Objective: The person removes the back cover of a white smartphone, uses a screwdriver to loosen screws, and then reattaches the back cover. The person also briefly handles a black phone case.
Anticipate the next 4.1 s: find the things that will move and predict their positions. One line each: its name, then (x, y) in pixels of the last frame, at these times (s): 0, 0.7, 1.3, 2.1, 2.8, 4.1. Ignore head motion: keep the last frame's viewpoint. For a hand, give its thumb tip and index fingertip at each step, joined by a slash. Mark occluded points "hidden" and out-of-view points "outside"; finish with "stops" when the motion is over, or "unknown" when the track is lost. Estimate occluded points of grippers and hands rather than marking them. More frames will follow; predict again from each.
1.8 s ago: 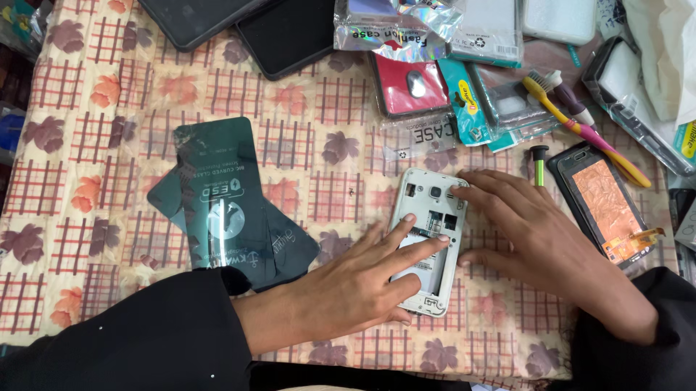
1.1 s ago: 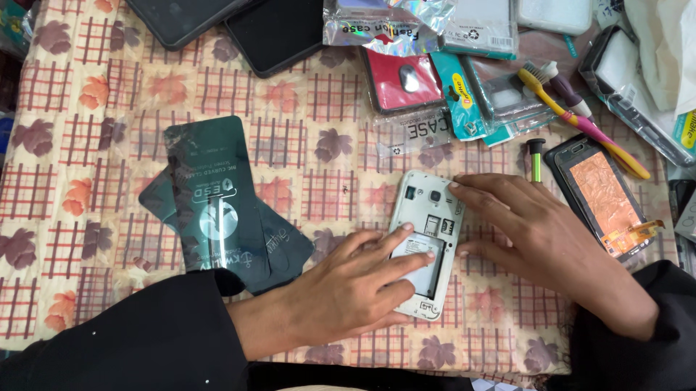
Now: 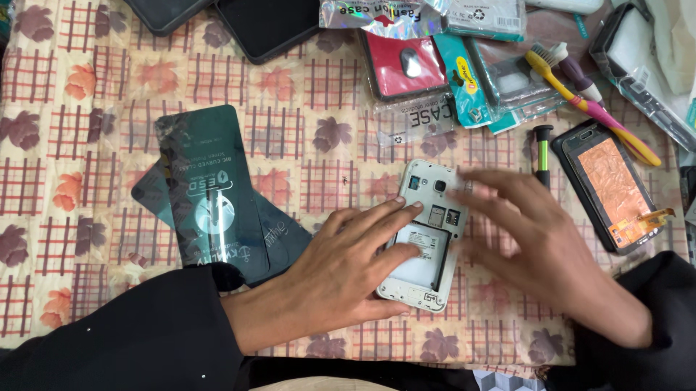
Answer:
white smartphone with open back: (422, 236) (428, 236) (428, 241) (437, 247) (459, 251) (427, 297)
left hand: (408, 319)/(413, 253) (384, 317)/(382, 276) (398, 299)/(388, 274) (404, 286)/(404, 256) (406, 311)/(417, 287) (412, 283)/(405, 273)
right hand: (458, 251)/(454, 195) (430, 329)/(423, 298) (428, 326)/(408, 292) (453, 314)/(443, 297) (508, 208)/(486, 198) (458, 253)/(453, 252)

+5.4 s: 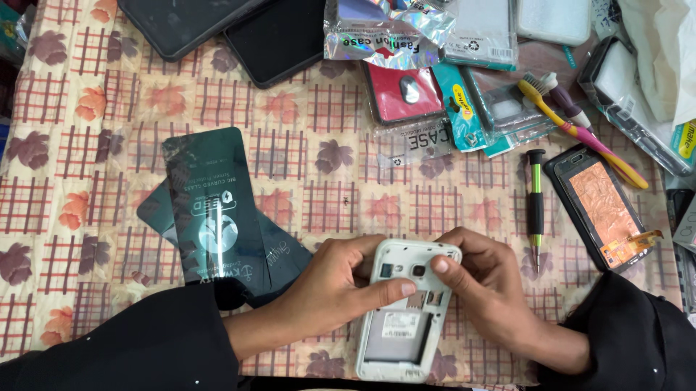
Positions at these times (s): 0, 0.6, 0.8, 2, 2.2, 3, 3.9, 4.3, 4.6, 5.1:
white smartphone with open back: (408, 310) (406, 284) (399, 274) (427, 207) (427, 217) (423, 242) (428, 237) (430, 237) (427, 236) (421, 237)
green and black screwdriver: (535, 209) (535, 209) (535, 209) (535, 209) (535, 209) (537, 185) (500, 337) (495, 356) (485, 340) (481, 339)
left hand: (407, 288)/(408, 275) (400, 271)/(395, 273) (388, 255)/(392, 262) (402, 279)/(402, 269) (405, 288)/(405, 277) (394, 326)/(404, 260) (405, 323)/(404, 269) (408, 323)/(406, 267) (405, 319)/(406, 265) (343, 199)/(350, 186)
right hand: (438, 261)/(429, 263) (425, 273)/(418, 251) (425, 287)/(410, 252) (432, 280)/(425, 237) (430, 288)/(423, 251) (536, 209)/(575, 133) (573, 355)/(478, 328) (501, 372)/(461, 336) (535, 367)/(454, 320) (538, 378)/(457, 321)

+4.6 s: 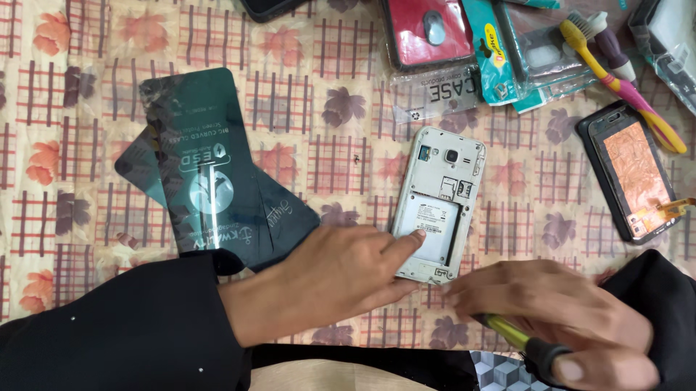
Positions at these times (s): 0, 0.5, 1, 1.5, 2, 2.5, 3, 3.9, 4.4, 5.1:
green and black screwdriver: (502, 328) (493, 321) (494, 337) (495, 311) (499, 349) (522, 311) (546, 317) (527, 336) (532, 317) (528, 306)
left hand: (409, 293)/(412, 237) (347, 163)/(354, 149) (352, 168)/(344, 154) (356, 184)/(354, 169) (356, 176)/(365, 163) (346, 178)/(362, 159) (346, 186)/(364, 171) (347, 188)/(371, 173) (346, 191)/(372, 175) (348, 196)/(372, 181)
right hand: (555, 358)/(465, 300) (552, 364)/(465, 298) (544, 373)/(453, 307) (541, 337)/(459, 292) (542, 362)/(470, 320) (571, 340)/(478, 307) (625, 342)/(512, 301) (538, 344)/(490, 303) (518, 337)/(495, 293) (575, 316)/(494, 282)

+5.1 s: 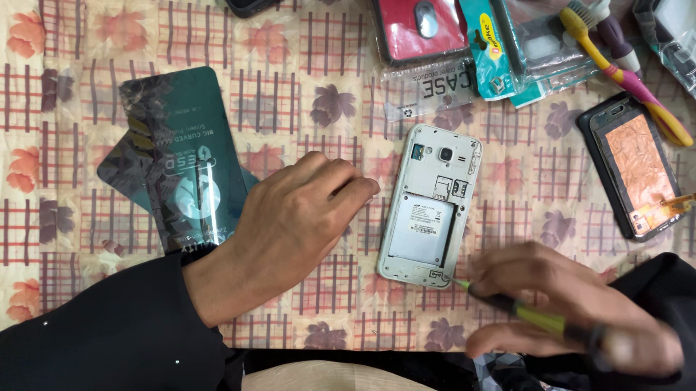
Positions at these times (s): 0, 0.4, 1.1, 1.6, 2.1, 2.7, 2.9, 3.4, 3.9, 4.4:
white smartphone with open back: (430, 206) (430, 206) (430, 206) (433, 207) (434, 215) (430, 230) stops
green and black screwdriver: (527, 314) (528, 302) (523, 303) (541, 323) (527, 305) (547, 158) (509, 142) (501, 149) (481, 166) (488, 162)
left hand: (343, 200)/(367, 185) (347, 200)/(369, 186) (365, 214)/(389, 197) (371, 252)/(391, 242) (372, 275)/(391, 253) (371, 286)/(395, 269) stops
right hand: (576, 325)/(493, 286) (560, 340)/(494, 299) (586, 335)/(478, 297) (574, 353)/(497, 305) (556, 344)/(496, 296) (499, 177)/(603, 137) (474, 169)/(547, 127) (563, 144)/(475, 152) (488, 177)/(451, 183) (486, 179)/(456, 161)

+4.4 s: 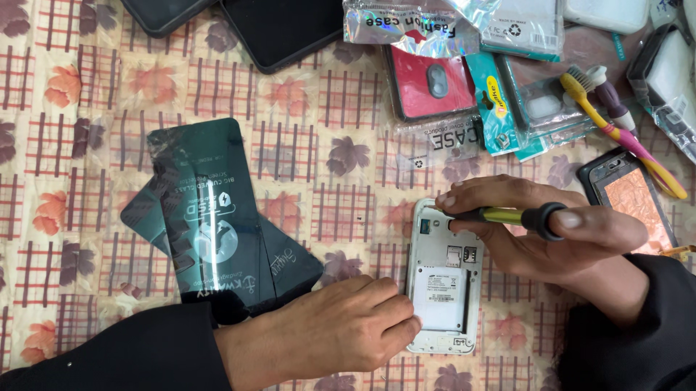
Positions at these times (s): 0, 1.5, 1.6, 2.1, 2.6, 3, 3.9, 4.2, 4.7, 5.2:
green and black screwdriver: (495, 215) (480, 196) (473, 181) (452, 231) (465, 224) (469, 206) (480, 210) (476, 213) (474, 219) (499, 211)
left hand: (390, 333)/(408, 319) (392, 298)/(404, 287) (393, 299)/(404, 287) (394, 297)/(406, 278) (397, 297)/(409, 276) (399, 290)/(410, 262) (384, 274)/(398, 239) (388, 276)/(399, 239) (387, 272)/(398, 233) (383, 268)/(391, 231)
right hand: (494, 231)/(465, 212) (438, 225)/(521, 184) (453, 211)/(513, 171) (443, 232)/(473, 232) (438, 250)/(505, 227) (446, 235)/(501, 210) (449, 233)/(528, 216) (445, 233)/(528, 214) (444, 224)/(521, 218) (443, 216)/(563, 201)

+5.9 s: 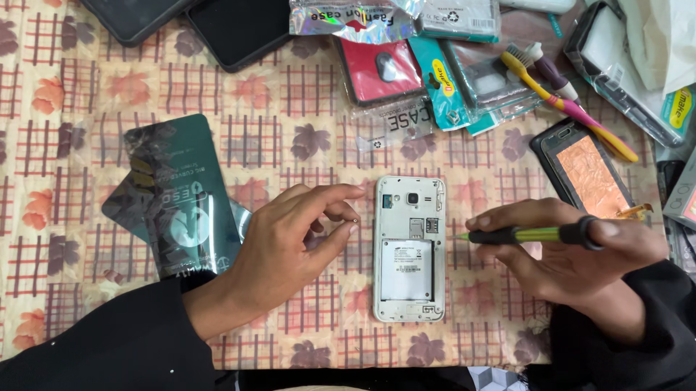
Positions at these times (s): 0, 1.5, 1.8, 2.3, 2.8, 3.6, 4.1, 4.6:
green and black screwdriver: (525, 235) (531, 297) (534, 304) (534, 305) (502, 246) (463, 242) (426, 229) (430, 228)
tiny dark screw: (356, 220) (404, 270) (406, 271) (403, 269) (401, 229) (391, 240) hidden hidden
left hand: (351, 228)/(359, 193) (401, 276)/(410, 216) (400, 277)/(411, 218) (401, 279)/(410, 212) (360, 218)/(351, 153) (355, 214)/(347, 150) (325, 198)/(330, 178) (325, 205)/(318, 191)
right hand: (538, 246)/(518, 201) (485, 306)/(493, 274) (496, 320)/(491, 285) (510, 318)/(494, 286) (510, 263)/(464, 234) (516, 244)/(434, 238) (408, 256)/(443, 215) (414, 252)/(452, 212)

